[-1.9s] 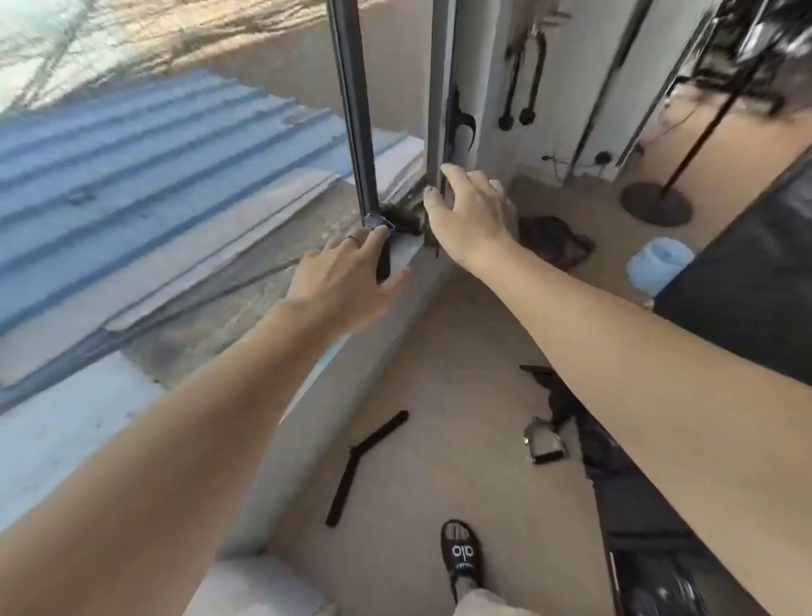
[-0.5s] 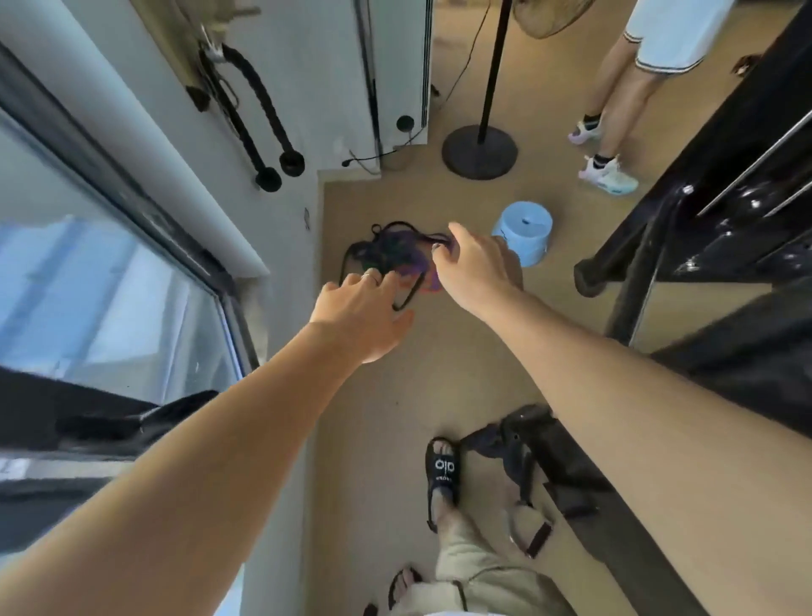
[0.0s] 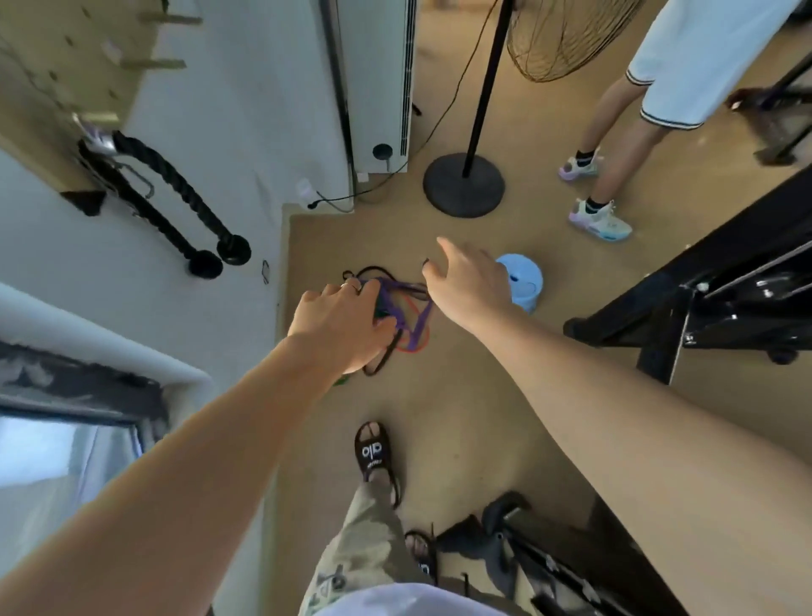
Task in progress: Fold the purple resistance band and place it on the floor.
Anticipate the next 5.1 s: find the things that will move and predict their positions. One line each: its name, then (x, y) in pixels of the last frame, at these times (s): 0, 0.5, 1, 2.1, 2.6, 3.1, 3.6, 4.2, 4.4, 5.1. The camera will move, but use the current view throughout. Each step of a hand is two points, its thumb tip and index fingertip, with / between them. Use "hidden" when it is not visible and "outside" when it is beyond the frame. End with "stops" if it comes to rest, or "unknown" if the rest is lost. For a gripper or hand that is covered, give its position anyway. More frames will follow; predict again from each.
purple resistance band: (401, 318) (401, 318) (401, 318) (401, 318) (384, 307) (391, 265) (393, 258) (389, 273) (387, 276) (394, 274)
left hand: (394, 314)/(374, 287) (408, 148)/(397, 140) (394, 99)/(375, 103) (376, 294)/(372, 302) (390, 300)/(379, 307) (393, 253)/(376, 261) (387, 246)/(378, 248) (390, 263)/(382, 272) (393, 262)/(386, 269) (395, 266)/(390, 263)
right hand: (432, 258)/(442, 237) (447, 114)/(453, 115) (404, 70)/(402, 73) (380, 287)/(373, 289) (385, 304)/(379, 303) (378, 263)/(384, 260) (374, 244)/(379, 239) (367, 249)/(366, 247) (368, 252)/(357, 253) (380, 265)/(379, 264)

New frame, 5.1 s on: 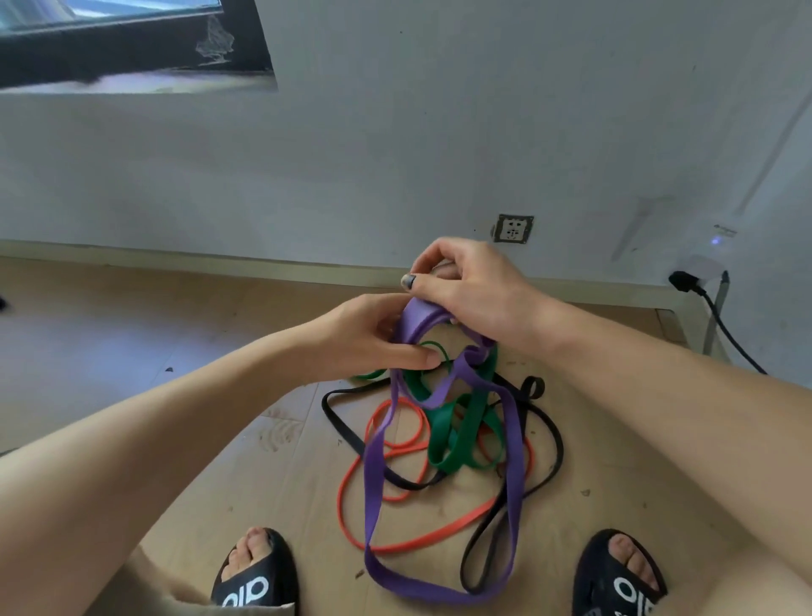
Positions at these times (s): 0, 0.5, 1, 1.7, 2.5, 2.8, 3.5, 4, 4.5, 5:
purple resistance band: (419, 368) (426, 354) (428, 360) (414, 363) (424, 370) (432, 385) (442, 351) (448, 353) (423, 272) (439, 354)
left hand: (431, 359)/(433, 335) (405, 344)/(411, 318) (440, 339)/(430, 314) (433, 318)/(430, 303) (433, 316)/(416, 313) (432, 336)/(436, 298) (446, 301)/(435, 301) (428, 323)/(399, 317) (422, 316)/(381, 303) (408, 319)/(384, 315)
right hand: (403, 275)/(410, 278) (471, 276)/(458, 277) (399, 251)/(412, 265) (407, 248)/(426, 292) (454, 245)/(432, 258) (404, 253)/(408, 264) (428, 228)/(420, 279) (474, 214)/(491, 225) (427, 216)/(485, 258) (397, 257)/(427, 274)

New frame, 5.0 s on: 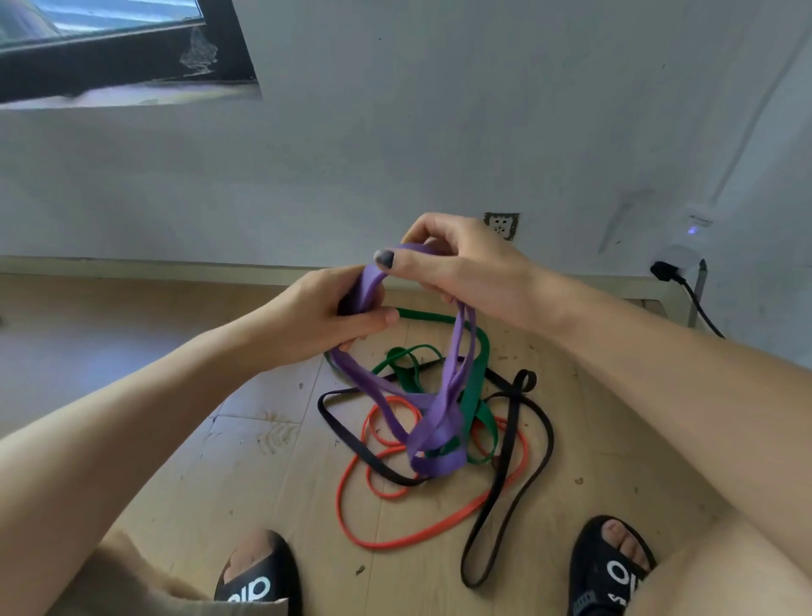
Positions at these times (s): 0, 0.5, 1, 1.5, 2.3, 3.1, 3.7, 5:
purple resistance band: (425, 349) (406, 334) (424, 349) (422, 329) (401, 307) (401, 322) (409, 307) (414, 340)
left hand: (393, 316)/(370, 313) (437, 329)/(435, 310) (451, 342)/(440, 312) (446, 340)/(417, 333) (400, 342)/(374, 330) (393, 355)/(390, 325) (398, 355)/(394, 329) (418, 378)/(421, 341)
right hand: (378, 256)/(409, 272) (372, 249)/(397, 278) (400, 206)/(428, 237) (414, 184)/(428, 199) (511, 192)/(521, 205) (410, 342)/(389, 307) (441, 307)/(419, 273) (414, 308)/(411, 265)

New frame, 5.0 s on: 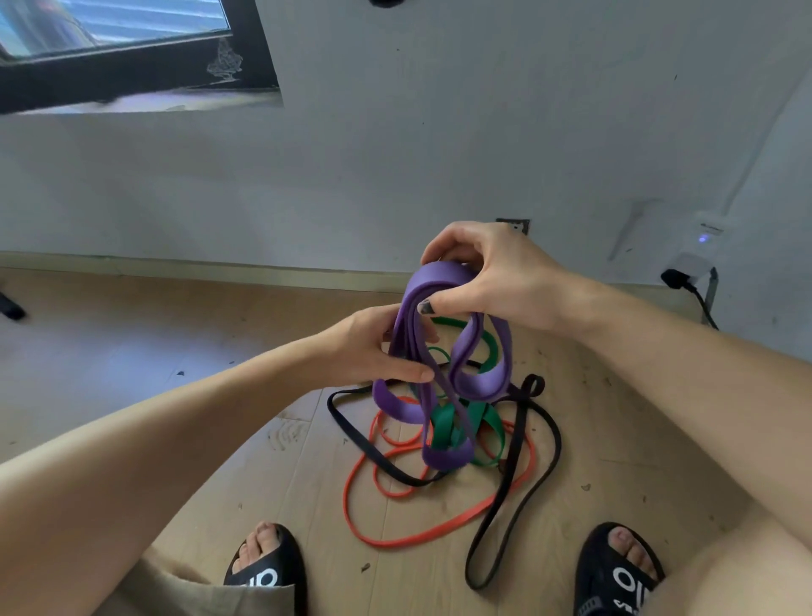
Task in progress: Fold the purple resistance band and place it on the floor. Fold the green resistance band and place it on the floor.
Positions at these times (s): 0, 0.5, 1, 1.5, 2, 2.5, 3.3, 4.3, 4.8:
purple resistance band: (425, 337) (414, 293) (75, 353) (128, 397) (170, 402) (166, 403) (179, 376) (272, 391) (272, 391)
green resistance band: (467, 417) (467, 417) (467, 417) (467, 417) (467, 417) (467, 417) (467, 417) (431, 389) (421, 332)
left hand: (428, 374)/(431, 339) (410, 344)/(406, 322) (239, 381)/(232, 379) (155, 477)/(154, 470) (188, 479)/(170, 476) (161, 491)/(160, 480) (208, 447)/(192, 410) (376, 375)/(373, 334) (430, 294)/(418, 248)
right hand: (426, 304)/(424, 264) (443, 271)/(451, 251) (400, 358)/(385, 365) (287, 386)/(278, 378) (278, 389)/(276, 380) (292, 374)/(285, 376) (293, 374)/(280, 348) (394, 357)/(394, 356) (394, 222)/(398, 245)

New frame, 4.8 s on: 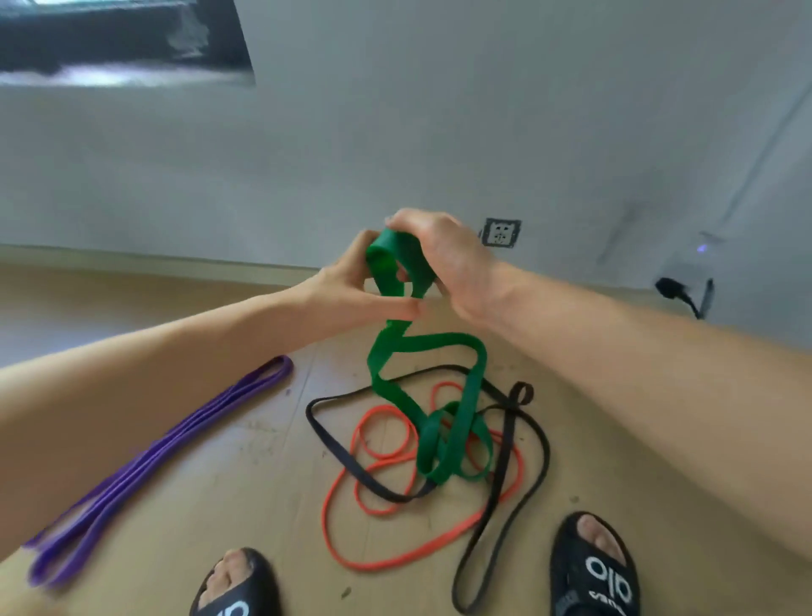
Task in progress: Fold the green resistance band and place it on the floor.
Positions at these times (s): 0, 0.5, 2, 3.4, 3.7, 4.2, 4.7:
green resistance band: (412, 349) (455, 421) (411, 388) (406, 410) (391, 375) (416, 376) (436, 348)
left hand: (426, 311)/(410, 255) (455, 372)/(458, 316) (409, 317)/(413, 286) (448, 328)/(435, 311) (421, 340)/(391, 316) (425, 293)/(413, 262) (419, 352)/(397, 330)
right hand: (385, 225)/(389, 253) (392, 246)/(428, 275) (508, 237)/(508, 202) (394, 233)/(395, 276) (410, 177)/(439, 181) (426, 185)/(407, 256) (420, 165)/(451, 159)

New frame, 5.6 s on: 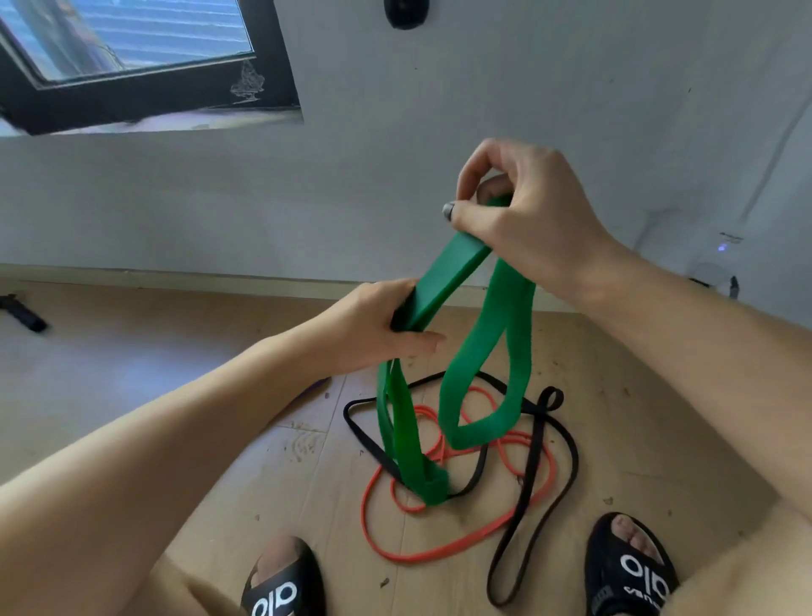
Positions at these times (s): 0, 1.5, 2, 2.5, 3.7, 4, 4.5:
green resistance band: (450, 298) (436, 388) (481, 325) (430, 380) (479, 339) (433, 387) (499, 358)
left hand: (443, 346)/(411, 327) (433, 322)/(409, 314) (403, 337)/(397, 322) (415, 352)/(398, 337) (421, 336)/(404, 324) (438, 342)/(428, 334) (371, 366)/(385, 336)
right hand: (447, 207)/(462, 205) (394, 275)/(424, 313) (450, 248)/(464, 298) (376, 309)/(396, 298) (433, 256)/(479, 281) (392, 286)/(408, 329) (449, 245)/(471, 269)

